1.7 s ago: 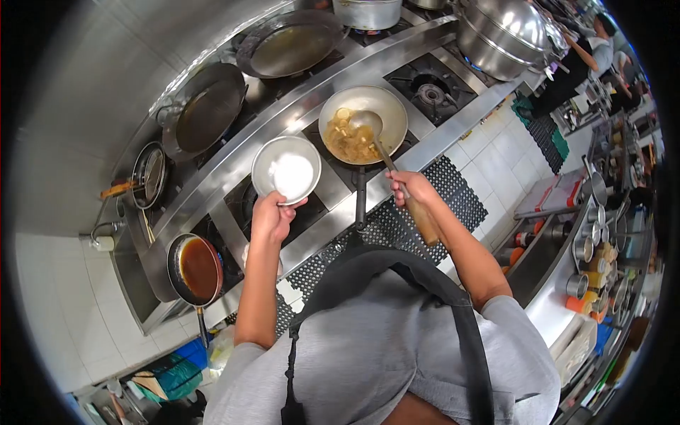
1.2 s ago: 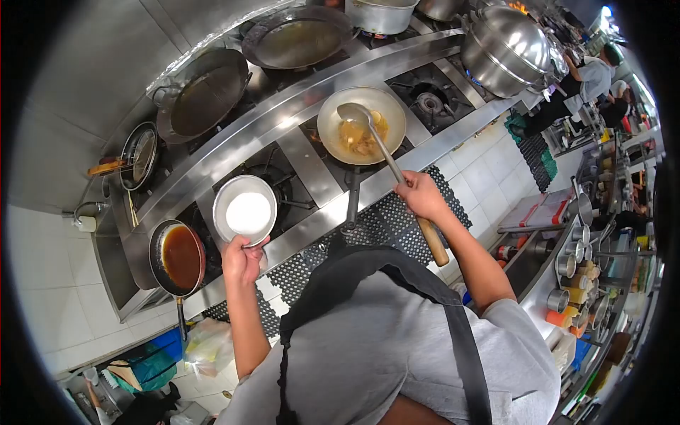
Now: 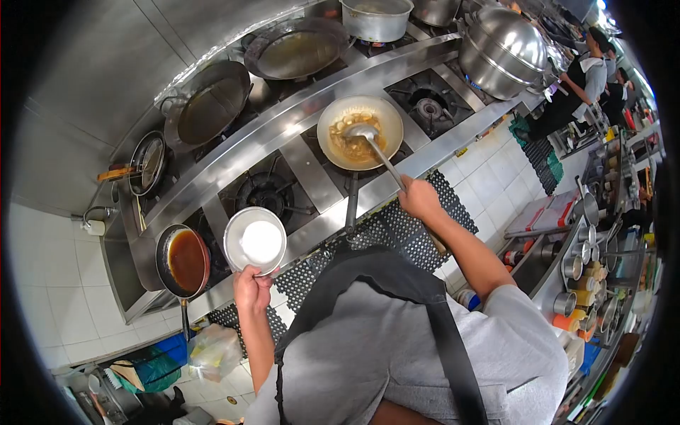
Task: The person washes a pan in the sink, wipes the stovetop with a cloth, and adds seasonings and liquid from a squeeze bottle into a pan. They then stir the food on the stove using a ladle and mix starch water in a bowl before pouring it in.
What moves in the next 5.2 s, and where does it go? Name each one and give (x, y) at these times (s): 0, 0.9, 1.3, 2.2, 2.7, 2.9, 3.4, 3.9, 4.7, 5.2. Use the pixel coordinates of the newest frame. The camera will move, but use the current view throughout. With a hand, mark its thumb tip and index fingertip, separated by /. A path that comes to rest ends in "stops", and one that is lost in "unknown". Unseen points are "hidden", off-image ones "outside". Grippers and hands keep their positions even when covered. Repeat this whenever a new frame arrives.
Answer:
steel bowl of white starch water: (255, 241) (275, 177) (304, 121) (334, 96) (320, 102) (309, 113) (291, 122) (296, 120) (327, 105) (323, 117)
steel ladle with wooden handle: (391, 170) (387, 180) (398, 160) (426, 166) (397, 167) (381, 175) (380, 171) (388, 188) (406, 176) (400, 172)
left hand: (256, 267)/(260, 256) (272, 203)/(268, 184) (296, 143)/(293, 125) (324, 112)/(314, 91) (314, 124)/(319, 119) (303, 137)/(308, 129) (286, 149)/(285, 129) (290, 146)/(289, 127) (317, 122)/(310, 106) (314, 140)/(321, 135)
right hand: (403, 191)/(404, 182) (393, 193)/(395, 183) (405, 170)/(396, 171) (417, 172)/(400, 175) (396, 182)/(403, 184) (383, 184)/(384, 193) (386, 188)/(384, 187) (396, 206)/(399, 197) (413, 183)/(397, 184) (390, 191)/(393, 183)

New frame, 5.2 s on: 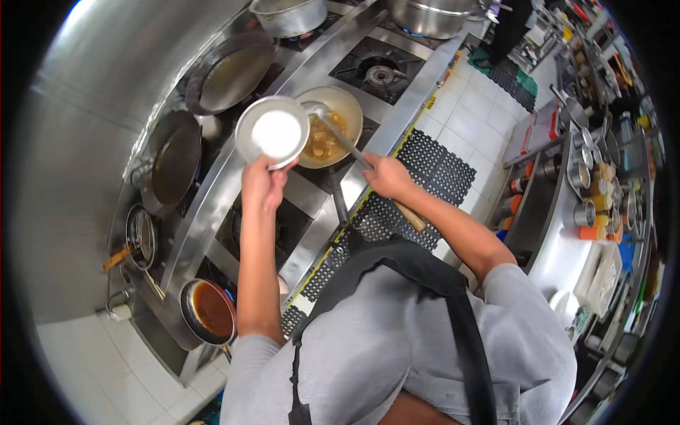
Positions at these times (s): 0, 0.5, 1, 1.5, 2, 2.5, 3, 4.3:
steel bowl of white starch water: (272, 132) (311, 166) (424, 175) (522, 208) (558, 186) (563, 168) (570, 201) (573, 202)
steel ladle with wooden handle: (359, 158) (381, 171) (425, 202) stops
pink cloth: hidden (501, 341) (501, 341) (500, 337) (540, 261) (557, 203) (534, 280) (499, 352)
steel bowl of meat pieces: hidden (547, 339) (547, 339) (547, 339) (547, 339) (547, 339) (547, 339) (535, 347)
left hand: (272, 158)/(278, 149) (291, 196)/(300, 186) (389, 195)/(394, 184) (497, 210)/(495, 204) (538, 182)/(536, 186) (547, 162)/(546, 161) (560, 195)/(558, 193) (400, 272)/(396, 269)
right hand: (366, 174)/(367, 165) (366, 187)/(372, 183) (451, 209)/(449, 214) (514, 334)/(521, 342) (548, 256)/(559, 261) (561, 192)/(570, 195) (545, 273)/(553, 276) (521, 356)/(526, 357)

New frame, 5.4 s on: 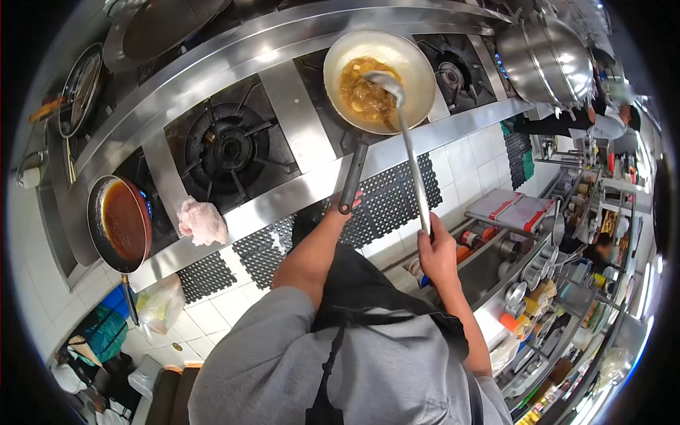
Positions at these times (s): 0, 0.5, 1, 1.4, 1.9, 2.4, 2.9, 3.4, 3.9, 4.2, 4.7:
steel ladle with wooden handle: (412, 165) (432, 175) (440, 176) (440, 177) (435, 172) (405, 164) (436, 155) (409, 170) (473, 241) (486, 302) (491, 346)
silver frying pan with black handle: (379, 82) (379, 82) (379, 82) (379, 82) (379, 82) (379, 82) (379, 81) (379, 82) (418, 137) (465, 188) (506, 255)
left hand: (350, 184)/(354, 182) (356, 181)/(359, 178) (355, 174)/(351, 176) (355, 169)/(343, 173) (357, 169)/(347, 172) (354, 190)/(362, 189) (361, 173)/(367, 181) (372, 181)/(366, 184) (388, 260)/(377, 255) (413, 295)/(404, 291) (452, 325)/(447, 321)
right hand: (422, 230)/(428, 214) (440, 229)/(436, 215) (451, 222)/(448, 208) (450, 218)/(447, 212) (443, 205)/(444, 207) (412, 190)/(406, 186) (435, 199)/(437, 187) (412, 220)/(416, 207) (458, 293)/(466, 276) (463, 341)/(472, 324) (463, 365)/(460, 360)

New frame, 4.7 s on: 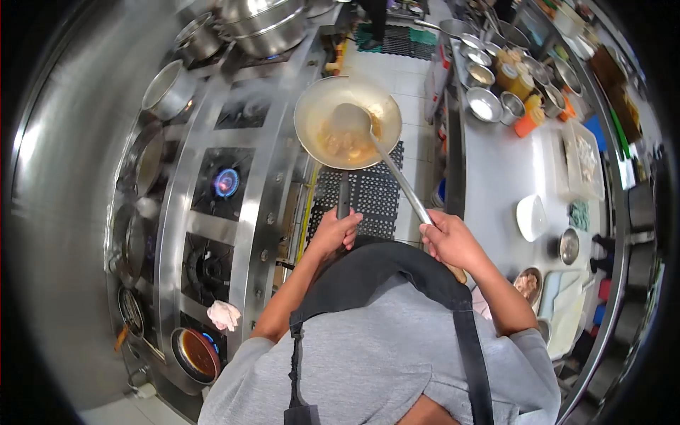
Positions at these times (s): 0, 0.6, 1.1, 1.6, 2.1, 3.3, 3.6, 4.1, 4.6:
steel ladle with wooden handle: (401, 181) (432, 140) (448, 125) (517, 198) (542, 257) (514, 227) (510, 222) (489, 208) (483, 199)
silver frying pan with black handle: (347, 122) (407, 100) (433, 90) (501, 140) (511, 163) (523, 168) (518, 156) (504, 143) (486, 137)
left hand: (360, 216)/(350, 219) (384, 166)/(373, 163) (387, 137)/(378, 134) (446, 172)/(441, 168) (462, 197)/(456, 192) (464, 198)/(458, 191) (459, 193)/(453, 187) (452, 186)/(445, 181) (440, 179)/(434, 176)
right hand: (425, 227)/(423, 227) (454, 168)/(438, 173) (471, 158)/(448, 155) (517, 242)/(503, 227) (527, 281)/(521, 272) (489, 257)/(500, 253) (486, 266)/(498, 260) (473, 252)/(483, 248) (472, 242)/(472, 245)

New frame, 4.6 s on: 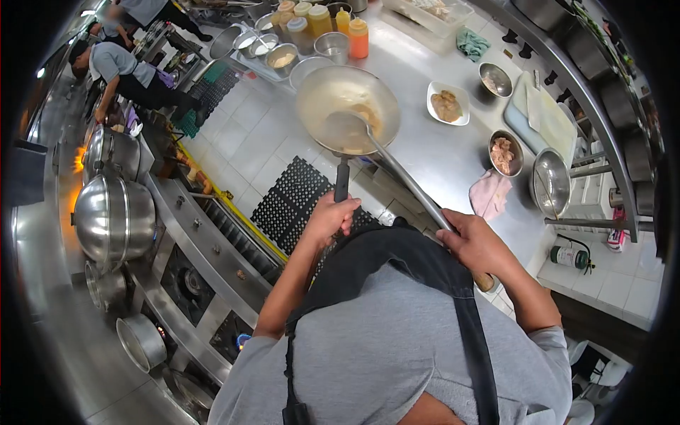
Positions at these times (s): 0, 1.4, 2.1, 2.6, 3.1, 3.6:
steel ladle with wooden handle: (410, 186) (451, 165) (488, 152) (488, 155) (466, 160) (439, 169)
silver frying pan with black handle: (347, 110) (375, 110) (380, 110) (395, 108) (410, 94) (400, 98)
left hand: (359, 201)/(353, 204) (364, 210)/(354, 210) (370, 205)/(360, 205) (378, 202)/(368, 202) (393, 192)/(381, 193) (390, 193)/(380, 194)
right hand: (441, 235)/(442, 229) (484, 195)/(457, 196) (485, 189)/(483, 191) (486, 201)/(486, 190) (469, 208)/(466, 208) (453, 221)/(448, 222)

